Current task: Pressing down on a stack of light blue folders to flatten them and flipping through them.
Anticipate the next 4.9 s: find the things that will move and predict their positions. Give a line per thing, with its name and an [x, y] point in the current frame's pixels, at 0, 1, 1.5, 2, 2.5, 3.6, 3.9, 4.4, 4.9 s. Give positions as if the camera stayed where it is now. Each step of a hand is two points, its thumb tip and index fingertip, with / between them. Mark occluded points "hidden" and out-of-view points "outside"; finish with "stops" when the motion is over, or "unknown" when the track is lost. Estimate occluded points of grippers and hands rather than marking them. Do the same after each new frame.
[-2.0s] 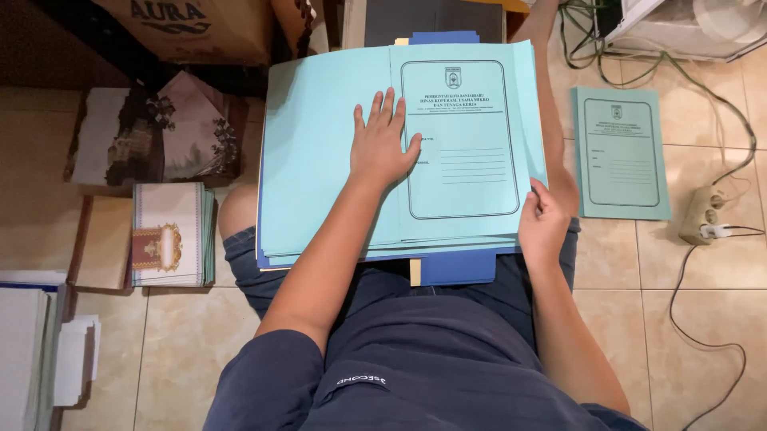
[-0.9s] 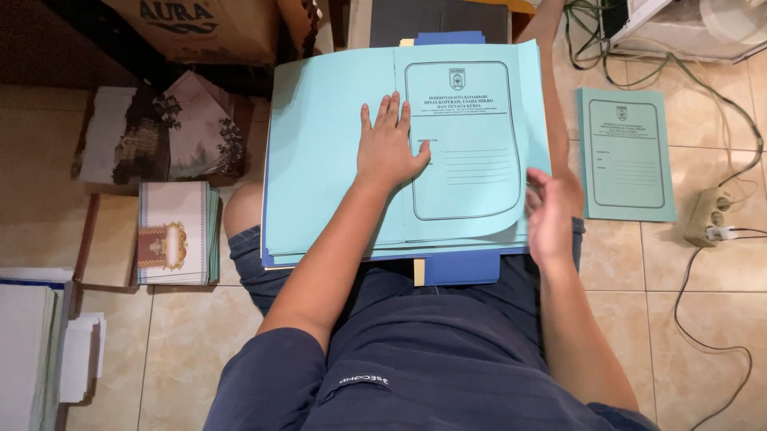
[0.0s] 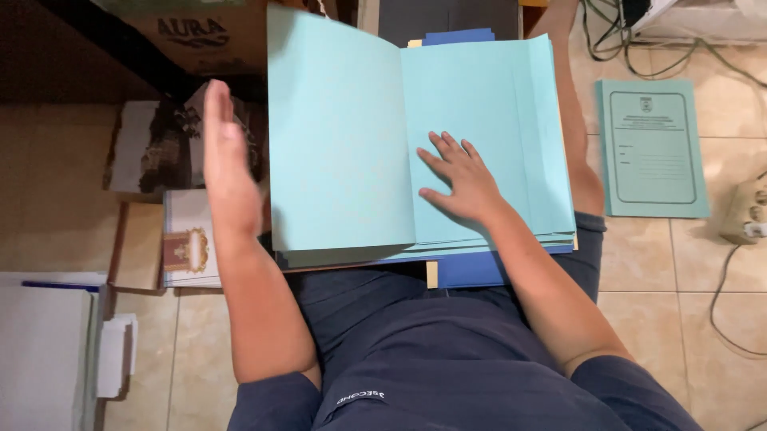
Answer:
light blue printed folder: [410, 144] [429, 148] [429, 147] [430, 149] [416, 150] [416, 143] [408, 144] [420, 144] [415, 143]
left hand: [232, 127]/[219, 88] [433, 198]/[421, 162] [423, 80]/[407, 49] [426, 127]/[419, 99] [429, 124]/[423, 96] [451, 129]/[427, 94] [445, 133]/[425, 93] [438, 127]/[413, 92] [443, 132]/[422, 93]
right hand: [422, 190]/[419, 149] [462, 165]/[436, 140] [464, 165]/[444, 138] [511, 168]/[530, 138] [530, 167]/[556, 142] [504, 155]/[525, 122] [498, 50]/[514, 27] [517, 163]/[533, 130] [496, 65]/[514, 34]

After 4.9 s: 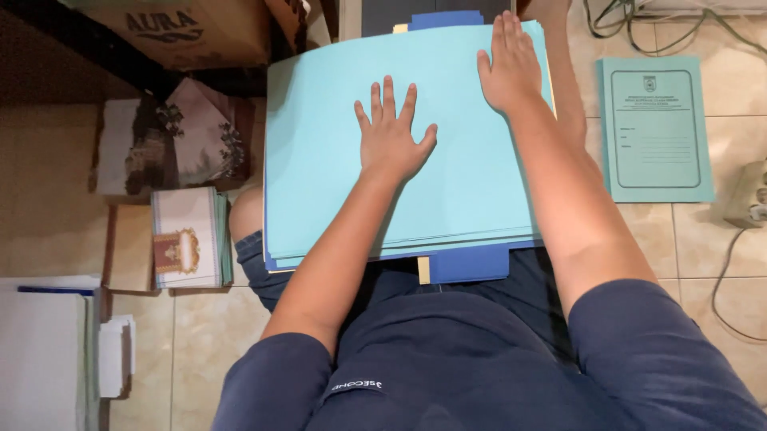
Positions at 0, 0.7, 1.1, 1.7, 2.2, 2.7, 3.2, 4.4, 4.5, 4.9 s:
left hand: [431, 127]/[408, 87] [429, 124]/[393, 84] [426, 115]/[390, 78] [432, 114]/[399, 78] [444, 173]/[423, 132] [422, 46]/[389, 23] [414, 107]/[405, 79] [420, 105]/[392, 68] stops
right hand: [484, 52]/[502, 18] [486, 60]/[508, 28] [488, 109]/[512, 76] [487, 43]/[513, 11] [496, 95]/[523, 64] [487, 96]/[516, 65] [489, 119]/[512, 93] [497, 74]/[523, 34] [493, 59]/[523, 20] [500, 180]/[524, 139]

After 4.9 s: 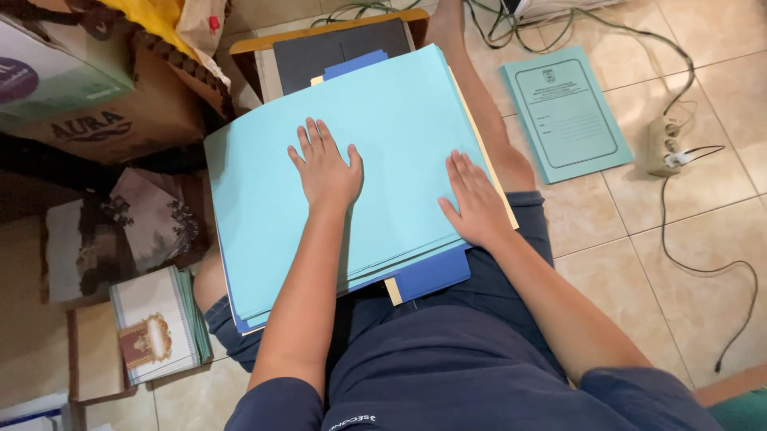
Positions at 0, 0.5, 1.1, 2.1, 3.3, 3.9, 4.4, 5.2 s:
left hand: [349, 150]/[316, 125] [350, 151]/[317, 124] [382, 227]/[359, 190] [368, 181]/[343, 149] [357, 155]/[332, 128] [355, 158]/[327, 130] [356, 157]/[324, 130] [346, 116]/[319, 96]
right hand: [442, 199]/[451, 158] [390, 80]/[405, 50] [413, 125]/[434, 95] [411, 124]/[431, 92] [411, 128]/[426, 100] [395, 92]/[413, 57] [395, 124]/[408, 86] [417, 157]/[433, 122]

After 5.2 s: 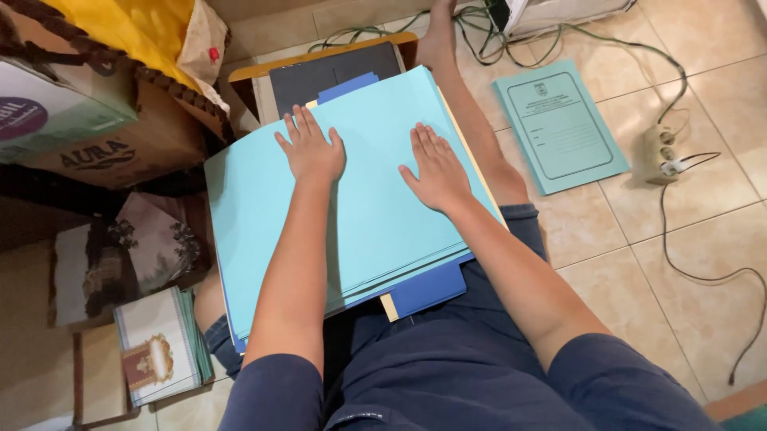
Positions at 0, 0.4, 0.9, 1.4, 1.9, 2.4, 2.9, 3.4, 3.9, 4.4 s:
light blue printed folder: [348, 199] [342, 187] [337, 188] [344, 188] [342, 189] [340, 190] [342, 188] [340, 188] [348, 183] [348, 183]
light blue printed folder: [561, 126] [561, 126] [561, 126] [561, 126] [561, 126] [561, 126] [561, 126] [561, 126] [561, 126] [554, 108]
left hand: [331, 131]/[305, 114] [332, 152]/[307, 132] [331, 154]/[302, 129] [336, 154]/[309, 134] [333, 151]/[307, 130] [332, 153]/[303, 130] [334, 151]/[309, 132] [335, 152]/[310, 130] stops
right hand: [400, 167]/[414, 133] [395, 161]/[410, 129] [380, 117]/[395, 80] [400, 160]/[413, 127] [392, 137]/[405, 106] [388, 119]/[406, 85] [401, 156]/[418, 125] [389, 133]/[405, 102] [507, 162]/[504, 144] [538, 167]/[546, 167]

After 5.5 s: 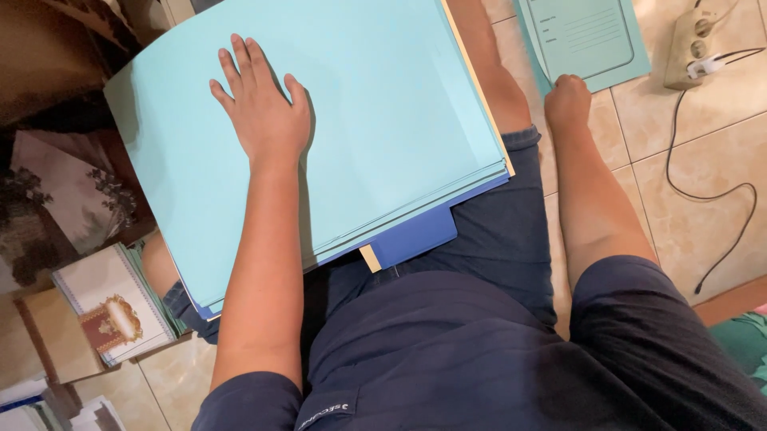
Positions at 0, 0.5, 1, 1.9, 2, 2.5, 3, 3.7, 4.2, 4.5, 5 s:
light blue printed folder: [584, 29] [579, 14] [346, 85] [348, 96] [349, 96] [352, 99] [345, 104] [332, 112] [333, 108] [347, 104] [348, 106]
left hand: [285, 80]/[247, 44] [289, 85]/[253, 49] [252, 65]/[267, 52] [278, 82]/[260, 56] [278, 82]/[260, 56] [283, 85]/[262, 55] [276, 102]/[257, 78] [295, 108]/[268, 79] [302, 108]/[269, 77] stops
right hand: [561, 93]/[557, 90] [614, 7]/[610, 6] [337, 186]/[344, 186] [412, 133]/[447, 101] [425, 135]/[460, 98] [430, 127]/[442, 90] [448, 119]/[451, 82] [435, 127]/[436, 89] [435, 128]/[437, 90] [430, 133]/[433, 87] [435, 124]/[431, 90]

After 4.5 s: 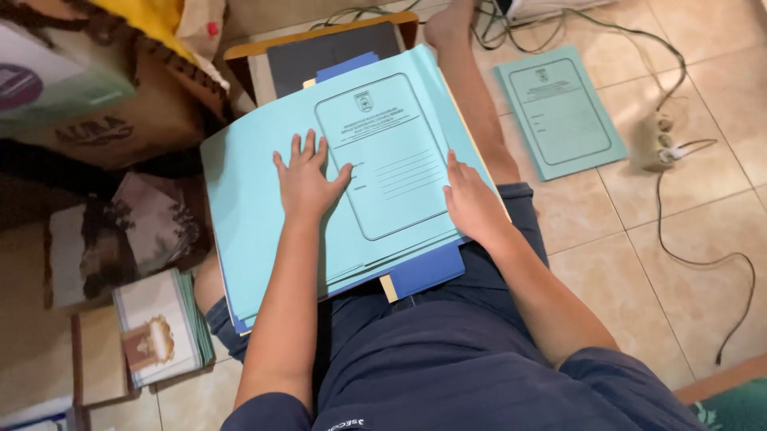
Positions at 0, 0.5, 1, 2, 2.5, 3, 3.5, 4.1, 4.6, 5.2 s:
light blue printed folder: [386, 156] [385, 157] [386, 158] [331, 181] [351, 172] [347, 186] stops
left hand: [349, 167]/[324, 142] [348, 165]/[323, 142] [346, 166]/[322, 143] [240, 172]/[250, 163] [275, 195]/[251, 170] [349, 163]/[333, 139] [326, 123]/[307, 103] [353, 179]/[336, 153] [361, 179]/[345, 154] [343, 151]/[324, 129]
right hand: [448, 188]/[451, 153] [452, 180]/[449, 155] [463, 173]/[452, 153] [345, 217]/[332, 185] [367, 183]/[353, 173] [384, 165]/[367, 157] stops

